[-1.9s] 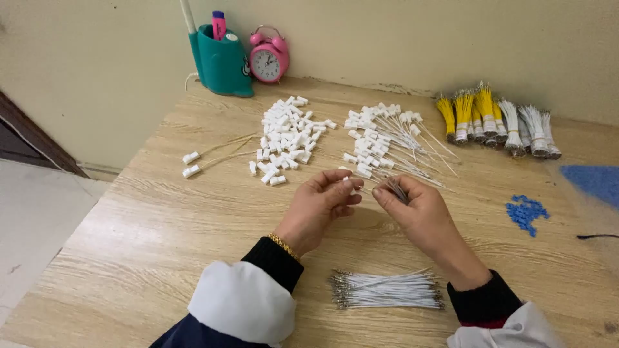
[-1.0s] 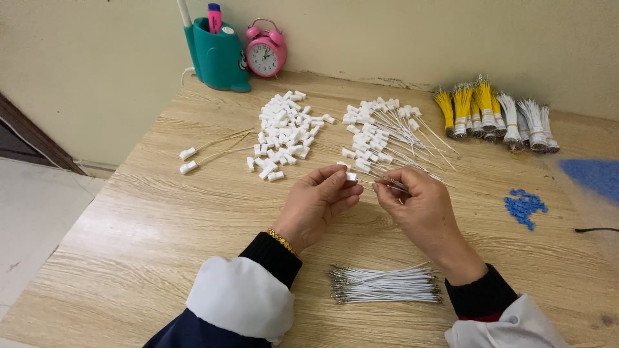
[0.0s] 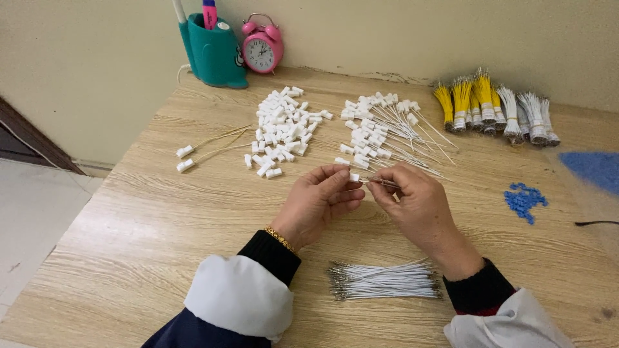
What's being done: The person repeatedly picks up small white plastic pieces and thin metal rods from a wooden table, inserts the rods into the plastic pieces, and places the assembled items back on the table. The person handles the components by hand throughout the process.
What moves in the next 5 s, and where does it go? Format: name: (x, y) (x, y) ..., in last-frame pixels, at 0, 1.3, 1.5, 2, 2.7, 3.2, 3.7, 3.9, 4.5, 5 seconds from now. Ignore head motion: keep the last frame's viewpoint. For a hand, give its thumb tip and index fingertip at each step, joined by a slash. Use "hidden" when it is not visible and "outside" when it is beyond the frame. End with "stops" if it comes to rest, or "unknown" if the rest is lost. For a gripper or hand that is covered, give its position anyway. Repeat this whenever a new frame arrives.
small bunch of white wires: (388, 184) (382, 176) (376, 179) (372, 184) (383, 187) (387, 185) (388, 182) (389, 182) stops
white plastic connector: (354, 178) (353, 192) stops
white plastic connector: (264, 168) hidden hidden hidden hidden hidden (341, 186) (333, 182) (342, 179) (344, 181)
left hand: (348, 171)/(347, 170) (291, 173)/(293, 171) (332, 180)/(335, 171) (353, 180)/(356, 181) (349, 179)/(352, 181) (349, 182)/(351, 183) (345, 181)/(350, 166) (347, 183)/(350, 169) (340, 188)/(354, 163) (339, 182)/(354, 165)
right hand: (371, 183)/(371, 180) (374, 182)/(365, 175) (370, 183)/(366, 191) (365, 184)/(362, 192) (362, 186)/(362, 185) (364, 186)/(366, 179) (368, 189)/(368, 181) (370, 186)/(369, 180) stops

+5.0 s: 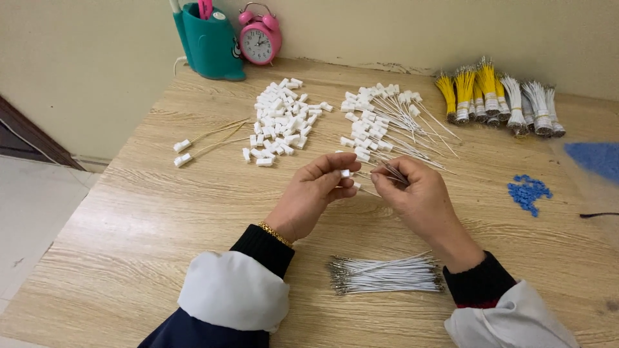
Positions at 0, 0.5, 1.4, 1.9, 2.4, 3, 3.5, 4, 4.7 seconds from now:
small bunch of white wires: (395, 174) (392, 176) (389, 178) (384, 181) (380, 181) (380, 180) (378, 174) (372, 183) (383, 182)
white plastic connector: (344, 174) (346, 175) (349, 176) (352, 180) (355, 180) (352, 180) (358, 179) stops
left hand: (339, 175)/(355, 158) (340, 176)/(353, 155) (344, 176)/(347, 153) (349, 179)/(352, 159) (349, 178)/(350, 161) (290, 161)/(293, 146) (275, 167)/(276, 160) (352, 183)/(356, 176) (349, 176)/(354, 172)
right hand: (372, 178)/(374, 173) (369, 183)/(372, 177) (372, 182)/(370, 177) (369, 184)/(366, 181) (367, 186)/(365, 181) (374, 184)/(370, 179) (372, 177)/(365, 177) (364, 185)/(360, 189) (366, 184)/(365, 177)

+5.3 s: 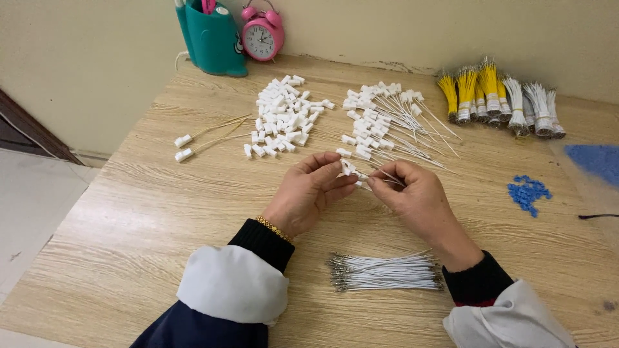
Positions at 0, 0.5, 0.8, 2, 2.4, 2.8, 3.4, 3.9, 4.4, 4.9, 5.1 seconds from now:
small bunch of white wires: (391, 178) (392, 176) (390, 177) (382, 180) (381, 181) (381, 181) (377, 174) (379, 167) (371, 179) (386, 179) (385, 179)
white plastic connector: (248, 151) (248, 151) (248, 151) (248, 151) (248, 151) (248, 151) (248, 151) (276, 158) (310, 167) (348, 177) (344, 169)
left hand: (340, 164)/(340, 159) (339, 159)/(337, 157) (342, 165)/(340, 159) (348, 172)/(348, 163) (349, 171)/(349, 163) (351, 171)/(351, 164) (311, 155)/(313, 143) (258, 151)/(255, 132) (356, 179)/(356, 168) (349, 169)/(350, 162) (339, 165)/(337, 159)
right hand: (370, 183)/(372, 176) (372, 180)/(374, 174) (370, 181)/(373, 176) (369, 184)/(370, 182) (367, 185)/(370, 183) (368, 183)/(369, 181) (373, 180)/(367, 174) (376, 176)/(366, 174) (366, 178)/(360, 185) (369, 179)/(367, 174) (368, 183)/(367, 178)

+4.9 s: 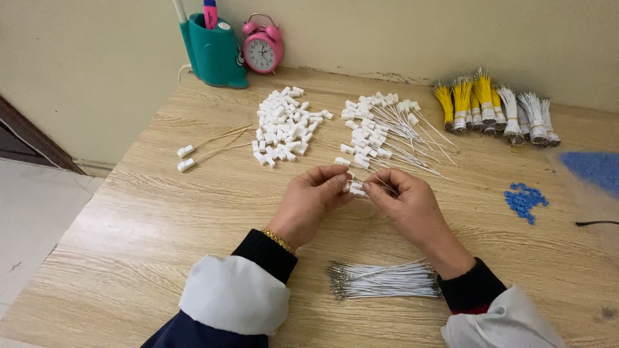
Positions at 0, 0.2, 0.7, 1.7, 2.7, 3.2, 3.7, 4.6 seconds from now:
left hand: (348, 177)/(348, 170) (338, 173)/(336, 168) (343, 174)/(339, 167) (341, 173)/(341, 167) (334, 172)/(338, 167) (337, 172)/(341, 168) (344, 176)/(346, 172) (281, 163)/(268, 150)

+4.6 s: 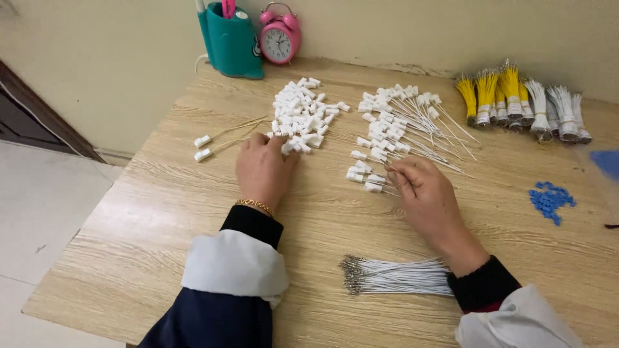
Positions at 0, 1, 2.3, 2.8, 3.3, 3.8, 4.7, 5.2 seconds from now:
small bunch of white wires: (395, 172) (395, 181) (400, 185) (401, 186) (400, 186) (399, 188) hidden hidden
white plastic connector: hidden hidden (360, 170) (365, 170) (367, 172) (373, 178) (363, 180) (363, 180)
left hand: (296, 155)/(283, 142) (367, 177)/(358, 159) (353, 164)/(354, 156) (357, 165)/(355, 157) (361, 167)/(359, 160) (369, 172)/(365, 166) (324, 170)/(320, 151) (367, 291)/(366, 285)
right hand: (390, 173)/(386, 172) (383, 180)/(381, 180) (384, 182)/(383, 184) (384, 183)/(383, 183) (382, 183)/(380, 183) (382, 182)/(381, 184) (382, 281)/(386, 261) (383, 261)/(389, 264)

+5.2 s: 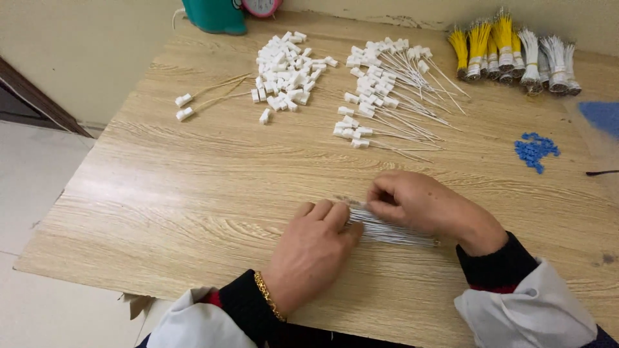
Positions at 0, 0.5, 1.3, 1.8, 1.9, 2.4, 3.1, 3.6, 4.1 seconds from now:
small bunch of white wires: (362, 204) (374, 203) (395, 153) (435, 125) (406, 148) (431, 83) (439, 95) (406, 123) (396, 127)
left hand: (353, 238)/(353, 233) (347, 232)/(351, 226) (355, 237)/(362, 221) (354, 234)/(372, 216) (361, 201)/(376, 165) (368, 138)/(372, 129) (304, 101)/(300, 78) (350, 121)/(357, 113) (366, 135)/(368, 135)
right hand: (369, 210)/(375, 213) (369, 220)/(376, 216) (392, 161)/(382, 169) (435, 129)/(418, 130) (402, 152)/(396, 160) (432, 83)/(421, 90) (421, 99)/(416, 102) (388, 130)/(383, 133) (378, 126)/(379, 136)

